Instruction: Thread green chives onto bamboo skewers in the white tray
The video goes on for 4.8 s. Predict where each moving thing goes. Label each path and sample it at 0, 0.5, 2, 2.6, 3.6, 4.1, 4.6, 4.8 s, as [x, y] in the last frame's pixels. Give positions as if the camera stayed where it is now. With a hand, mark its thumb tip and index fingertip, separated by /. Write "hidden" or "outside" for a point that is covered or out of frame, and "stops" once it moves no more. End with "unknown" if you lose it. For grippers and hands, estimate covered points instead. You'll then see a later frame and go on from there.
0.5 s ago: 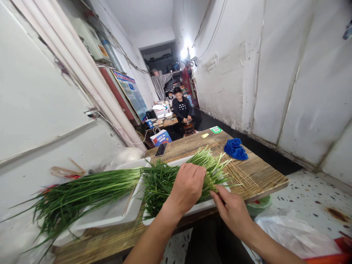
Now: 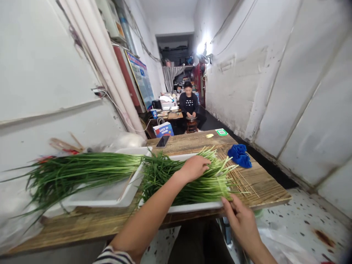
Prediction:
bamboo skewer threaded with green chives: [222, 189] [222, 184] [222, 178] [222, 177] [221, 177] [221, 180] [220, 178] [221, 177]
right hand: [224, 200]/[223, 203] [223, 193]/[229, 203] [223, 185]/[225, 191] [223, 185]/[228, 195] [223, 186]/[227, 195] [223, 190]/[227, 198] [221, 186]/[226, 194] [222, 186]/[226, 194]

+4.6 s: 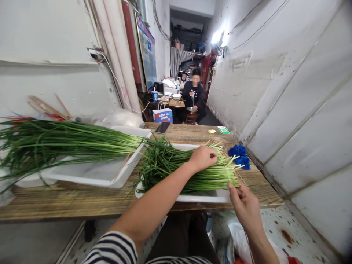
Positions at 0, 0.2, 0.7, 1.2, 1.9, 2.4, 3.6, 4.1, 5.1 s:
left hand: [214, 158]/[217, 160] [220, 161]/[221, 161] [223, 162]/[224, 162] [222, 162]/[223, 160] [221, 162]/[222, 161] [222, 162]/[223, 161] [213, 157]/[214, 159] [212, 163]/[212, 163] [212, 158]/[214, 155]

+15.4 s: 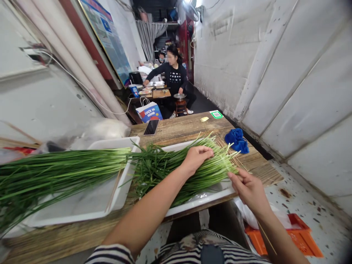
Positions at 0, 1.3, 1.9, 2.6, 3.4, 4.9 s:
left hand: [214, 153]/[214, 153] [217, 153]/[217, 155] [217, 154]/[218, 155] [206, 150]/[210, 148] [216, 153]/[218, 152] [216, 155]/[219, 154]

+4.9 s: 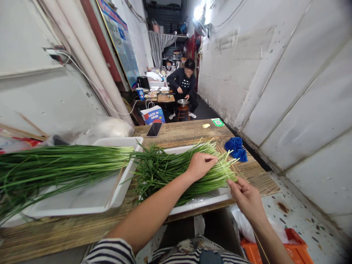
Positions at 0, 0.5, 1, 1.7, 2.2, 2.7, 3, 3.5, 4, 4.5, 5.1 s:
left hand: [216, 160]/[219, 160] [216, 160]/[219, 160] [216, 160]/[219, 160] [216, 160]/[219, 160] [215, 163]/[221, 163] [204, 156]/[206, 157] [206, 157]/[205, 159] [208, 156]/[210, 156] [217, 161]/[218, 161] stops

